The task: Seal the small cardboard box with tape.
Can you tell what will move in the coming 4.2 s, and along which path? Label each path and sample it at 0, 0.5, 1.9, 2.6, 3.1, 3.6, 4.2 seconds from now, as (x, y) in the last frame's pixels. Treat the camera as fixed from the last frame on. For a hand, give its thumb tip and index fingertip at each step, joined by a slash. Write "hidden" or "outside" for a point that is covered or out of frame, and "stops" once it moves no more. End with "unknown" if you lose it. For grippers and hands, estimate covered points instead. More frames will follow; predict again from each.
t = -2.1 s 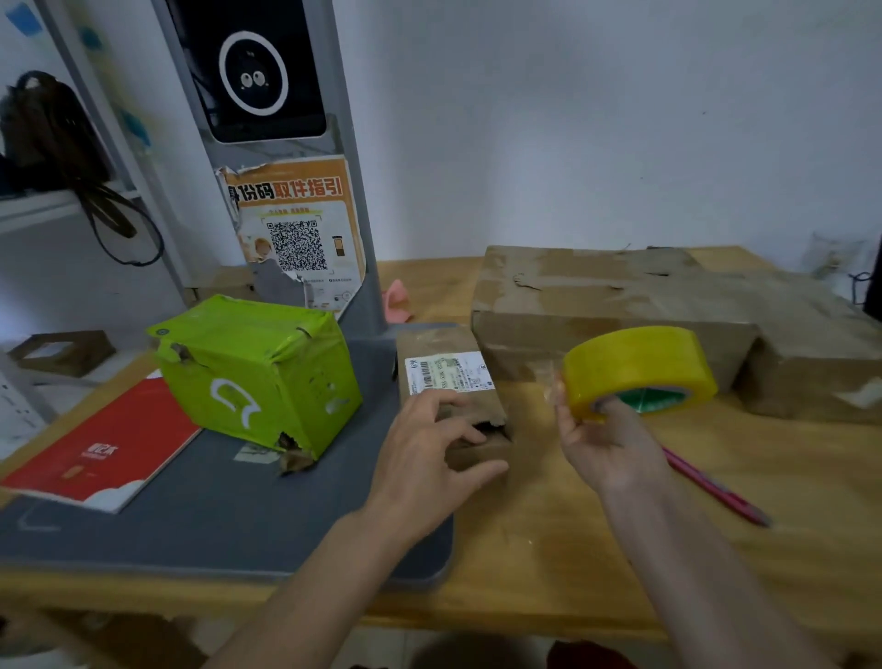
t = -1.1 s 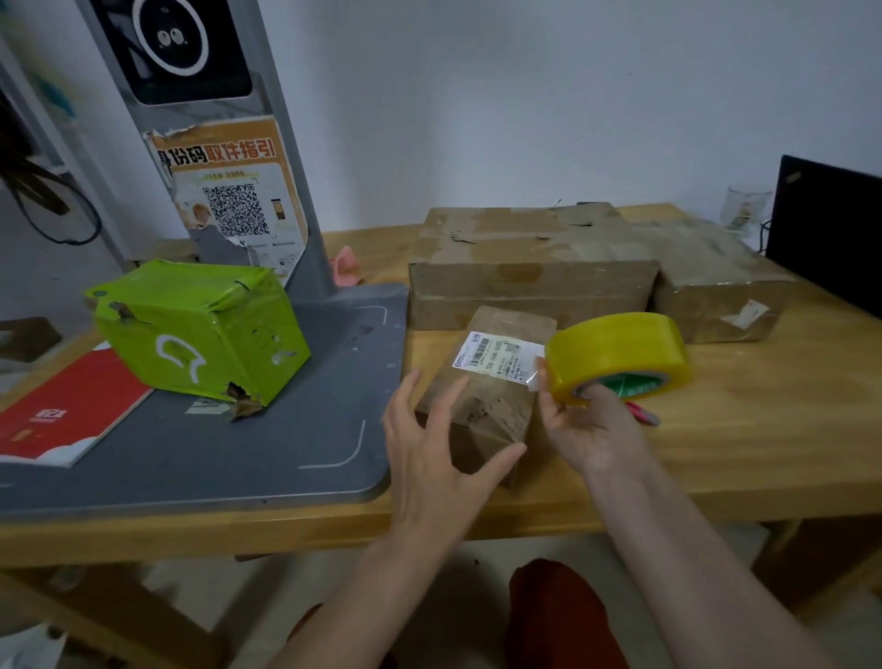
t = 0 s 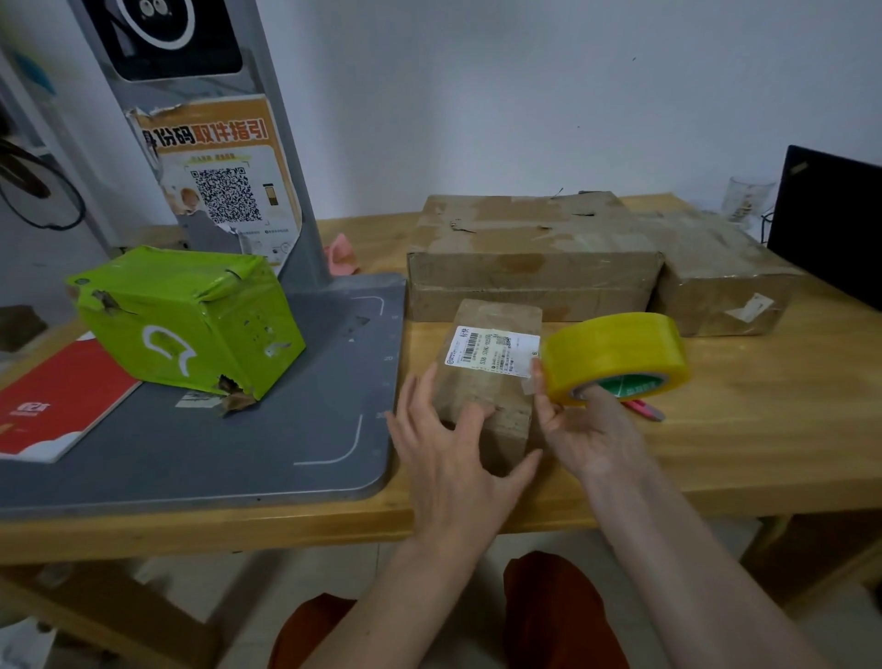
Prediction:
small cardboard box with white label: (491, 375) (434, 314) (461, 332) (473, 344) (487, 366) stops
yellowish packing tape roll: (615, 357) (635, 335) (589, 332) (590, 368) (632, 369) (604, 349) (603, 381)
left hand: (541, 450)/(493, 411) (360, 344)/(380, 353) (381, 365)/(422, 369) (434, 362)/(424, 365) (524, 443)/(466, 371) (511, 377)/(522, 388) (468, 385)/(475, 406)
right hand: (561, 360)/(553, 365) (579, 347)/(566, 336) (533, 331)/(513, 328) (538, 365)/(514, 367) (569, 373)/(564, 365) (536, 362)/(539, 344) (578, 407)/(585, 382)

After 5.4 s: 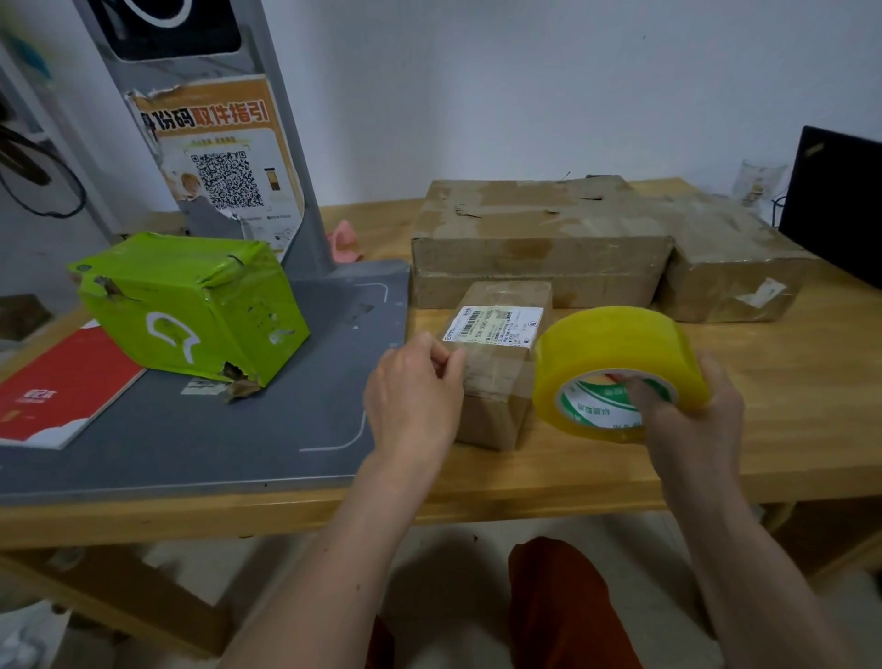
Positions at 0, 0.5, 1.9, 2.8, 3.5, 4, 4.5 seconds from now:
small cardboard box with white label: (493, 355) (493, 355) (498, 358) (493, 357) (502, 354) (487, 338) (462, 338)
yellowish packing tape roll: (619, 374) (623, 384) (631, 397) (615, 397) (619, 400) (590, 370) (559, 333)
left hand: (457, 339)/(448, 363) (475, 351)/(461, 370) (494, 375)/(422, 305) (533, 422)/(524, 358) (544, 440)/(511, 377) (510, 394)/(456, 330) (491, 357)/(431, 332)
right hand: (626, 377)/(640, 368) (628, 387)/(644, 376) (639, 404)/(652, 395) (626, 404)/(636, 394) (628, 404)/(641, 396) (596, 376)/(611, 362) (529, 364)/(528, 345)

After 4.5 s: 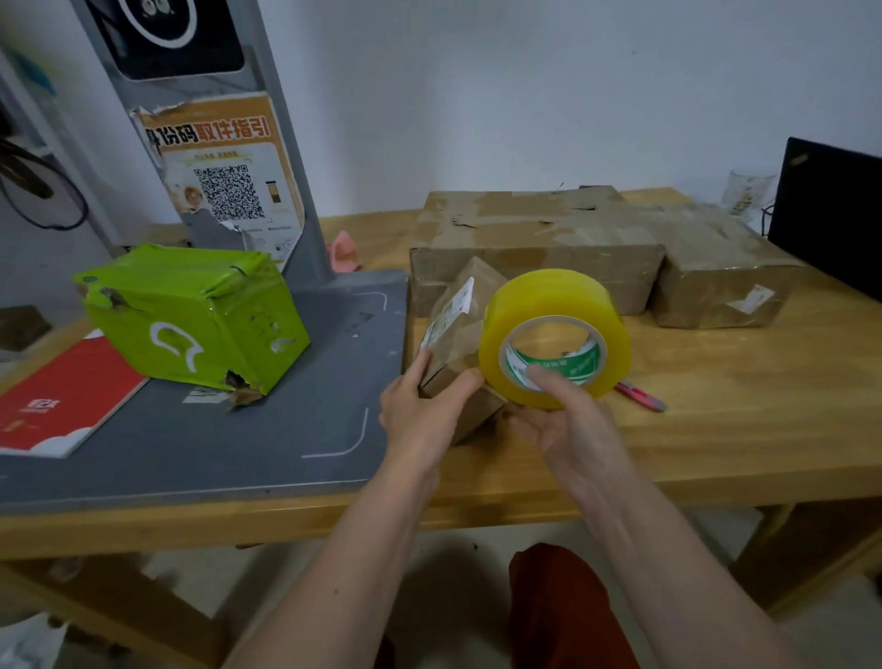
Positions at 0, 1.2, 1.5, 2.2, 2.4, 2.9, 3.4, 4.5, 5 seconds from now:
small cardboard box with white label: (460, 345) (447, 353) (438, 342) (453, 341) (448, 340) (452, 342) (460, 349) (518, 388) (514, 380)
yellowish packing tape roll: (554, 339) (482, 307) (514, 315) (537, 314) (556, 333) (553, 370) (518, 322) (507, 347) (554, 325)
left hand: (488, 363)/(430, 339) (496, 405)/(392, 345) (486, 392)/(387, 353) (497, 405)/(411, 342) (490, 396)/(417, 364) (501, 401)/(420, 362) (513, 388)/(435, 382) (517, 436)/(488, 360) (534, 433)/(510, 345)
right hand: (525, 369)/(524, 351) (492, 342)/(490, 315) (520, 338)/(526, 311) (549, 335)/(558, 302) (563, 352)/(573, 318) (551, 394)/(556, 365) (520, 346)/(523, 324) (515, 336)/(519, 342) (564, 302)/(565, 300)

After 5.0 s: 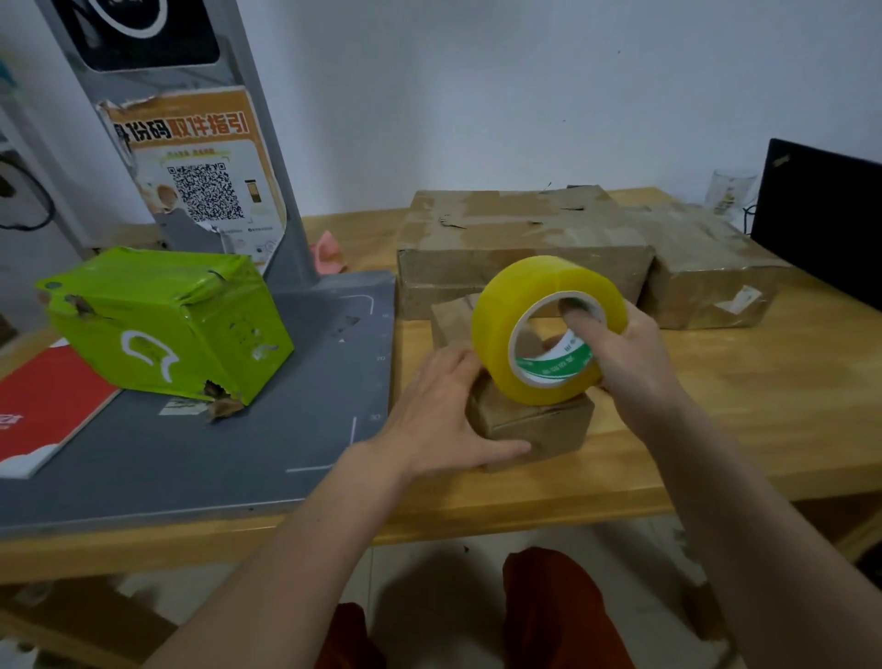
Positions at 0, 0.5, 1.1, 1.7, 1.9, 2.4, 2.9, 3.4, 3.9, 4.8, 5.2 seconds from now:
small cardboard box with white label: (507, 386) (516, 382) (512, 380) (516, 376) (516, 374) (521, 372) (519, 367) (513, 370) stops
yellowish packing tape roll: (549, 330) (551, 339) (541, 350) (595, 325) (616, 320) (610, 327) (612, 325) (610, 322) (606, 329) (614, 324) (635, 350)
left hand: (529, 442)/(503, 351) (539, 423)/(534, 357) (535, 421)/(528, 362) (537, 425)/(514, 345) (536, 425)/(511, 344) (553, 417)/(520, 364) (549, 416)/(525, 368) (551, 412)/(533, 342) (549, 416)/(541, 364) (546, 414)/(522, 332) (547, 410)/(551, 351)
right hand: (558, 306)/(559, 304) (564, 319)/(559, 312) (543, 328)/(546, 341) (596, 308)/(593, 305) (614, 301)/(615, 300) (614, 315)/(614, 308) (613, 307)/(614, 305) (608, 308)/(610, 303) (607, 314)/(610, 308) (616, 310)/(612, 306) (634, 338)/(636, 344)

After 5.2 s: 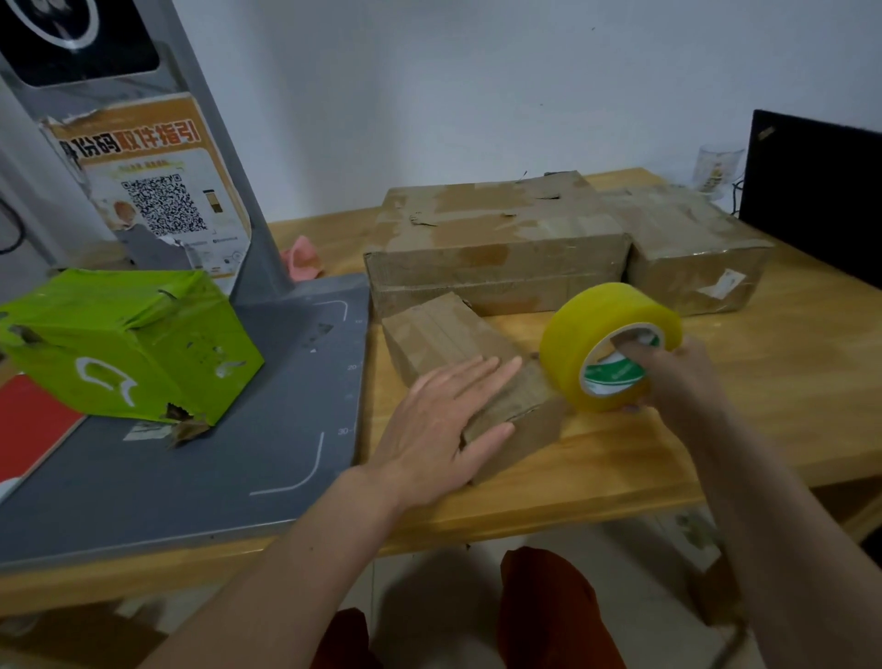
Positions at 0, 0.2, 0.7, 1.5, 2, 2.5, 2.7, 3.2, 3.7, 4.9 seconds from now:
small cardboard box with white label: (471, 377) (471, 372) (460, 365) (452, 395) (438, 378) (439, 377) (437, 376) (432, 378) (446, 397) (450, 379)
yellowish packing tape roll: (609, 346) (608, 349) (594, 343) (447, 339) (537, 310) (537, 314) (552, 327) (536, 345) (433, 355) (541, 327)
left hand: (513, 417)/(517, 354) (535, 422)/(525, 365) (545, 407)/(516, 341) (500, 410)/(445, 350) (483, 419)/(432, 358) (519, 405)/(431, 297) (515, 403)/(426, 298) (503, 422)/(467, 339) (482, 442)/(421, 371) (506, 450)/(435, 372)
right hand: (608, 333)/(610, 340) (605, 338)/(611, 342) (593, 335)/(597, 338) (459, 332)/(469, 365) (542, 304)/(521, 297) (527, 323)/(515, 313) (538, 335)/(522, 326) (519, 355)/(513, 351) (427, 369)/(447, 353) (545, 323)/(551, 341)

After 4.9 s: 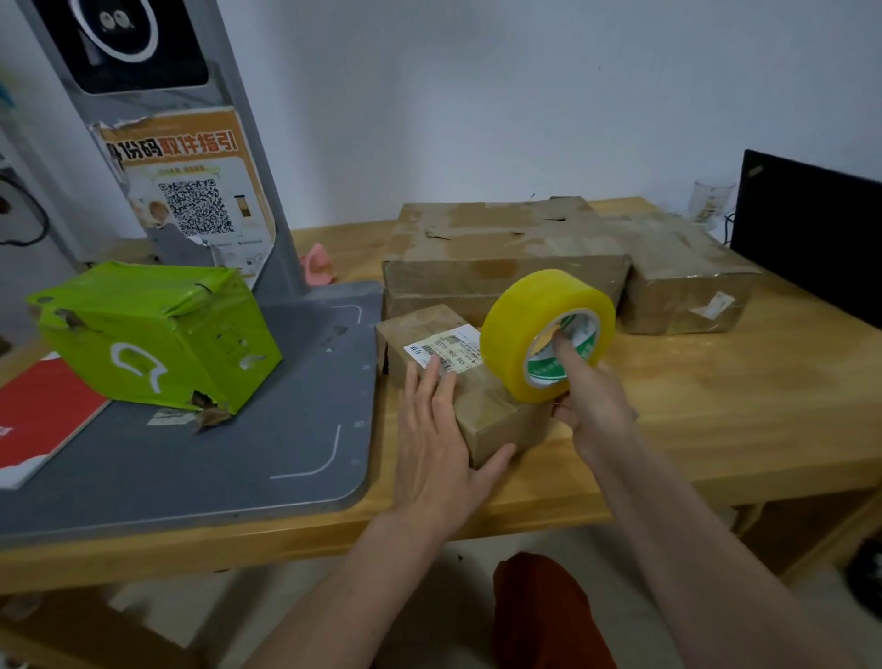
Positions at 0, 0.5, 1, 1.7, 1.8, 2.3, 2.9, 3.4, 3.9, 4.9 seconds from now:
small cardboard box with white label: (462, 379) (460, 399) (478, 417) (476, 425) stops
yellowish packing tape roll: (547, 335) (554, 317) (559, 315) (555, 321) (554, 324) (558, 326) (546, 321) (545, 317) (544, 317) (523, 305)
pink utility knife: (603, 392) (603, 392) (603, 392) (603, 392) (603, 392) (603, 392) (611, 387) (626, 430) (588, 397) (618, 392)
left hand: (513, 444)/(450, 371) (592, 472)/(507, 410) (560, 419)/(521, 358) (586, 385)/(536, 344) (587, 388)/(538, 336) (596, 343)/(546, 280) (579, 337)/(534, 291) (575, 346)/(524, 287) (572, 341)/(523, 286) (559, 320)/(526, 287)
right hand: (552, 331)/(556, 349) (547, 317)/(540, 328) (535, 317)/(533, 326) (540, 322)/(536, 318) (541, 324)/(542, 308) (565, 303)/(561, 273) (620, 398)/(621, 397) (632, 435)/(605, 404) (610, 415)/(594, 402) (625, 389)/(605, 370)

